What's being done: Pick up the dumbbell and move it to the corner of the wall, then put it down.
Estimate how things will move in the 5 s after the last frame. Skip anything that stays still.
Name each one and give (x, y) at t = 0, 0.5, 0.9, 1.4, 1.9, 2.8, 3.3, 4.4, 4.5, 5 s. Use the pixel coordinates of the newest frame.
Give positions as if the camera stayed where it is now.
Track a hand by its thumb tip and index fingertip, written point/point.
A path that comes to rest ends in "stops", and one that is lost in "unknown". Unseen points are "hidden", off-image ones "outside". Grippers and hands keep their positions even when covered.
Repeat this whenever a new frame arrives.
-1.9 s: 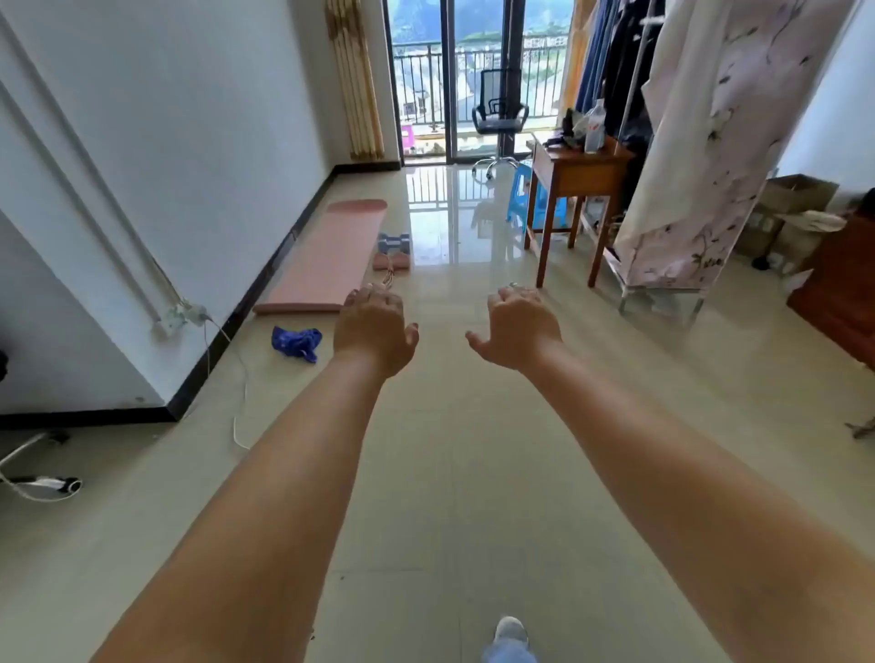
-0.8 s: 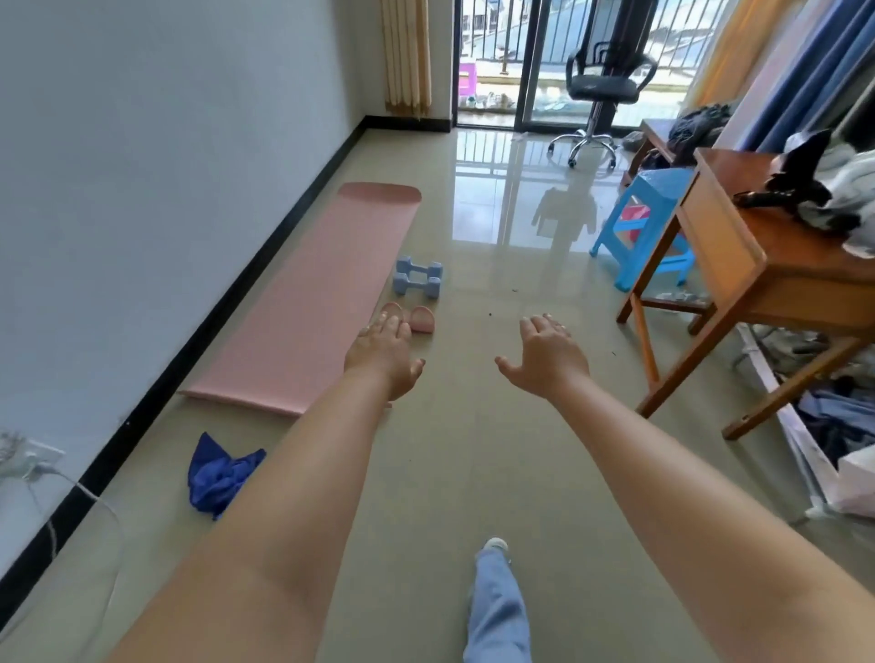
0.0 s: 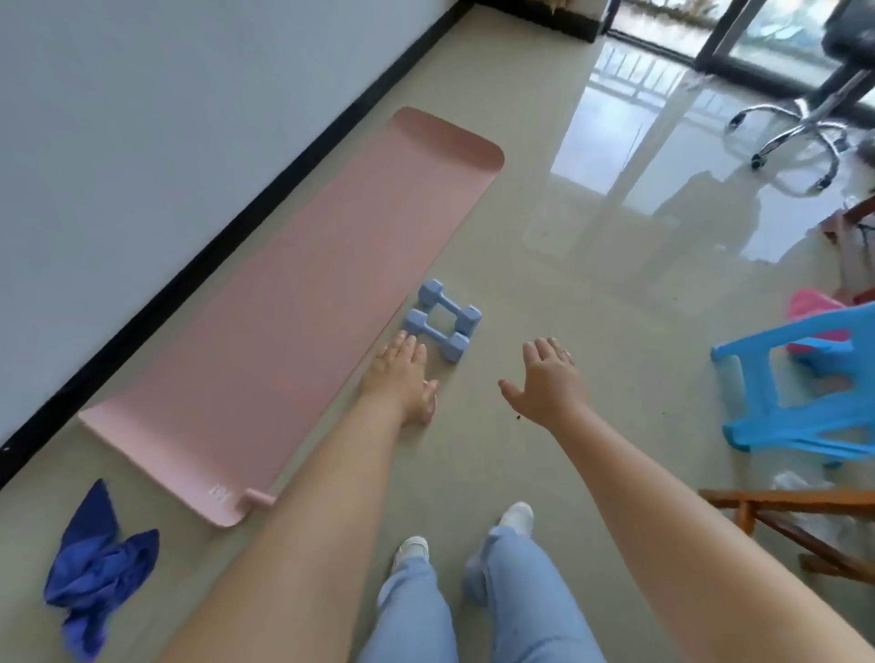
light blue dumbbell: (435, 335) (435, 335) (435, 335) (429, 339) (446, 281) (624, 29) outside outside outside (536, 41)
light blue dumbbell: (450, 306) (450, 306) (450, 306) (445, 309) (493, 262) (698, 31) outside outside outside (576, 45)
left hand: (434, 372)/(418, 331) (437, 294)/(414, 288) (435, 313)/(422, 319) (433, 337)/(426, 347) (449, 281)/(439, 287) (632, 27)/(613, 29) outside outside outside (539, 40)/(535, 40)
right hand: (500, 378)/(527, 343) (474, 275)/(473, 252) (454, 291)/(458, 285) (446, 315)/(448, 312) (491, 265)/(493, 264) (690, 37)/(700, 26) outside outside outside (575, 40)/(573, 40)

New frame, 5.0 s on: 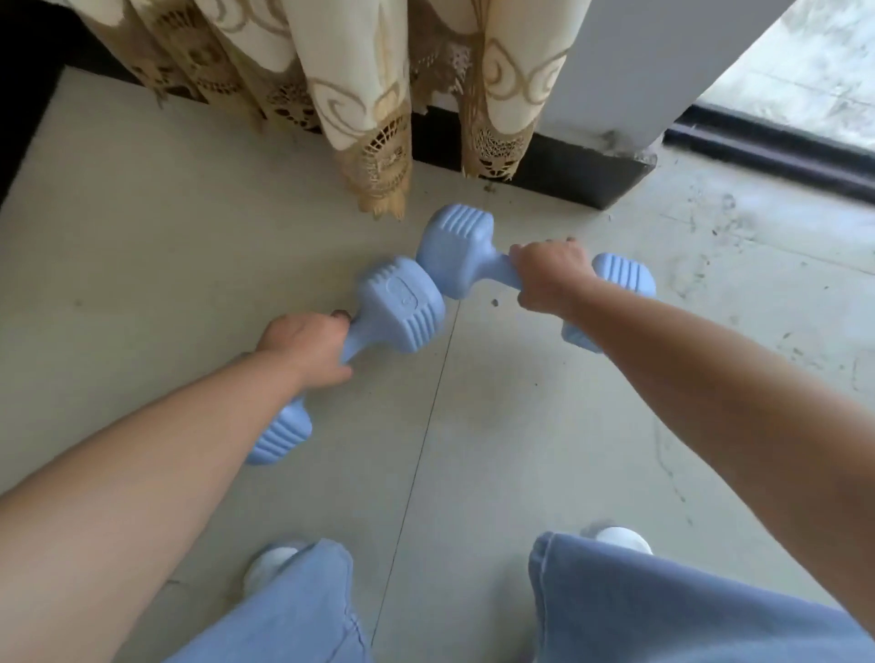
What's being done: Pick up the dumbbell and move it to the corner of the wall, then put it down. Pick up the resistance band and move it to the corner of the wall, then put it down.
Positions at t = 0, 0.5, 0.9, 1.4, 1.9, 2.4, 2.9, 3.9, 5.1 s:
light blue dumbbell: (335, 354) (340, 370) (347, 349) (472, 296) (487, 284) (494, 286) stops
light blue dumbbell: (533, 276) (511, 213) (515, 204) stops
left hand: (345, 356)/(331, 328) (344, 375)/(340, 349) (351, 350)/(353, 329) (473, 283)/(488, 272) (483, 273)/(495, 265) (473, 300)/(472, 225) unknown
right hand: (524, 279)/(515, 258) (516, 216)/(504, 190) (536, 218)/(532, 181) (604, 289)/(600, 268) (592, 284)/(590, 266) (543, 285)/(561, 219) unknown

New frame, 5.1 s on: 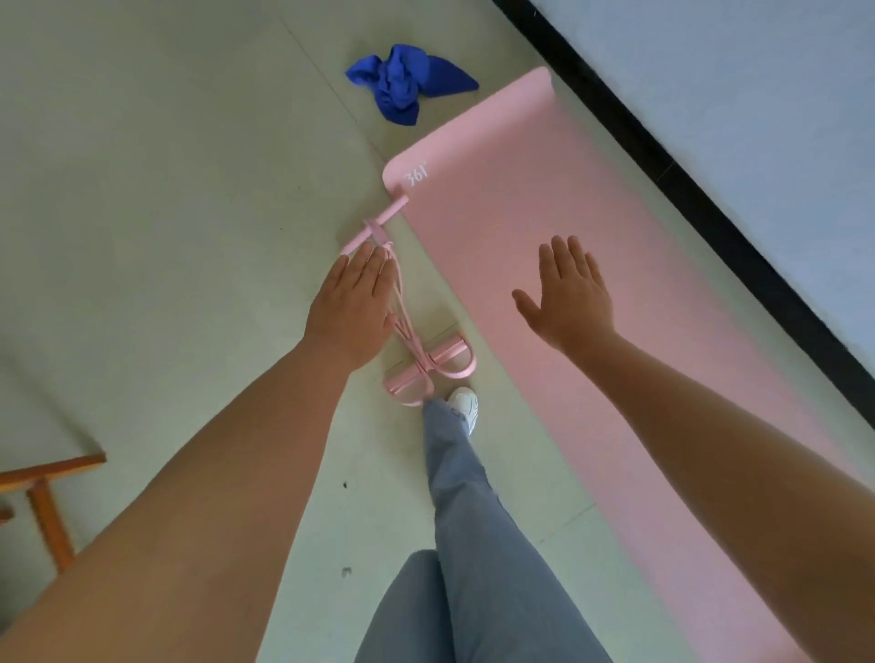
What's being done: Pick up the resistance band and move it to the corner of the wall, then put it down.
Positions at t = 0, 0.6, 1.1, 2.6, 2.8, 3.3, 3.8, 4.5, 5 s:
pink pedal resistance band: (402, 309) (402, 309) (402, 309) (516, 486) outside hidden hidden hidden outside
left hand: (393, 301)/(384, 240) (384, 191)/(406, 179) (350, 241)/(368, 232) (514, 401)/(530, 410) (616, 618)/(638, 647) unknown
right hand: (515, 289)/(546, 239) (445, 236)/(480, 232) (395, 313)/(416, 322) (449, 509)/(458, 529) outside outside unknown

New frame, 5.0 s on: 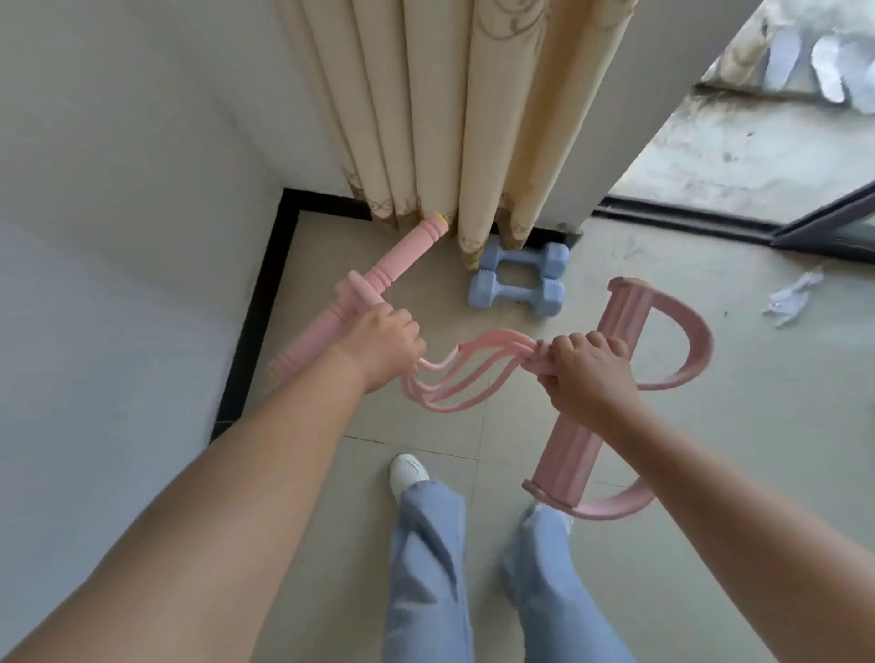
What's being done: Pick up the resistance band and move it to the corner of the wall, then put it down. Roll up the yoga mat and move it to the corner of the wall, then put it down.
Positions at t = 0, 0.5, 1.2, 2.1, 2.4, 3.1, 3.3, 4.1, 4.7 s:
pink pedal resistance band: (461, 370) (442, 365) (431, 340) (419, 304) (421, 302) (416, 295) stops
left hand: (350, 388)/(372, 377) (414, 332)/(419, 331) (403, 303)/(403, 295) (406, 281)/(409, 267) (396, 311)/(394, 299) (244, 586)/(180, 563) outside unknown
right hand: (545, 360)/(556, 351) (476, 358)/(486, 353) (468, 329)/(478, 328) (452, 297)/(451, 289) (449, 307)/(448, 296) (257, 495)/(224, 436) outside outside outside

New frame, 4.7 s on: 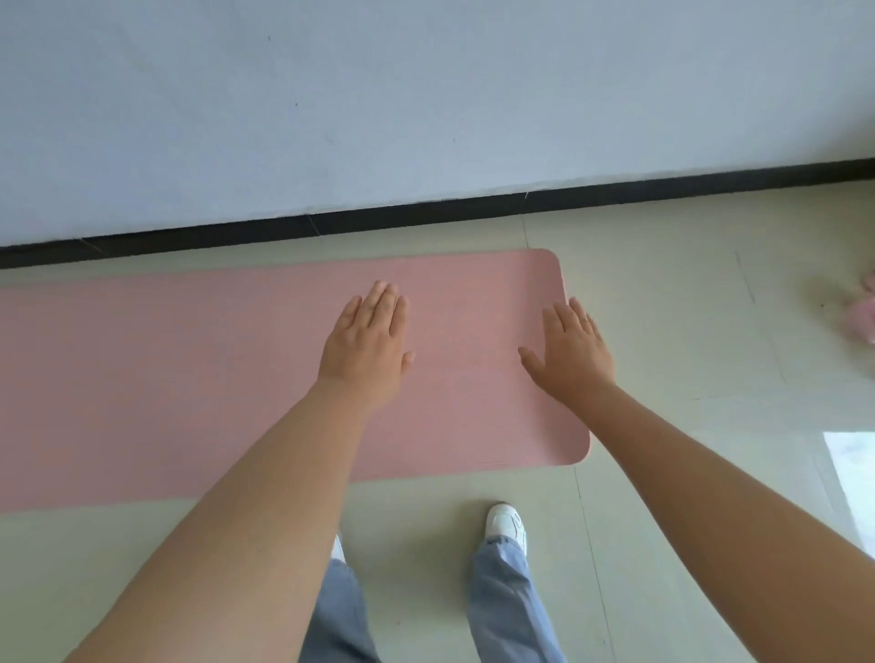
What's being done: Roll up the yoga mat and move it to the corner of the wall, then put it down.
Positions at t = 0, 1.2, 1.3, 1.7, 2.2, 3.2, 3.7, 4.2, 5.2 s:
pink yoga mat: (246, 383) (438, 364) (441, 366) (440, 368) (457, 363) (453, 364) (434, 368) (418, 372) (315, 382)
left hand: (412, 340)/(400, 280) (472, 403)/(476, 378) (472, 403)/(476, 379) (503, 366)/(499, 351) (487, 372)/(469, 367) (440, 371)/(466, 356) (414, 366)/(434, 348) (411, 365)/(432, 352) (302, 380)/(327, 369)
right hand: (523, 345)/(548, 301) (573, 416)/(577, 420) (575, 409)/(562, 424) (513, 414)/(539, 401) (492, 421)/(493, 404) (454, 406)/(479, 405) (453, 410)/(444, 402) (433, 414)/(448, 420) (342, 430)/(345, 430)

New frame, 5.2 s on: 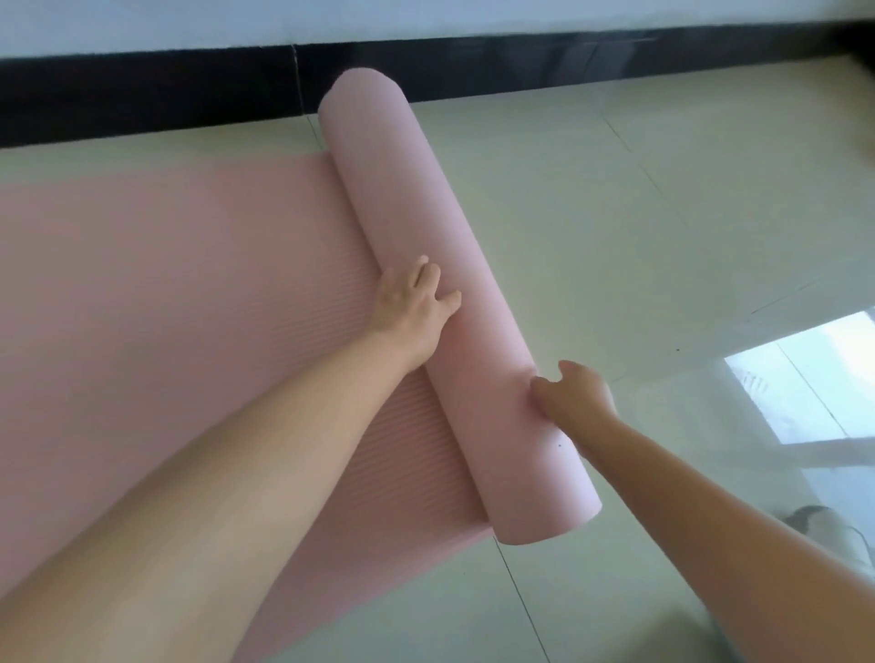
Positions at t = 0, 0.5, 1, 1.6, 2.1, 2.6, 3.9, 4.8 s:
pink yoga mat: (444, 308) (346, 318) (315, 358) (172, 425) outside outside outside hidden
left hand: (421, 304)/(458, 279) (374, 329)/(378, 315) (336, 344)/(331, 319) (138, 392)/(197, 350) outside/(57, 372) outside outside unknown
right hand: (542, 384)/(534, 389) (439, 436)/(458, 408) (397, 431)/(408, 420) (267, 524)/(278, 476) (59, 576)/(108, 515) outside outside outside

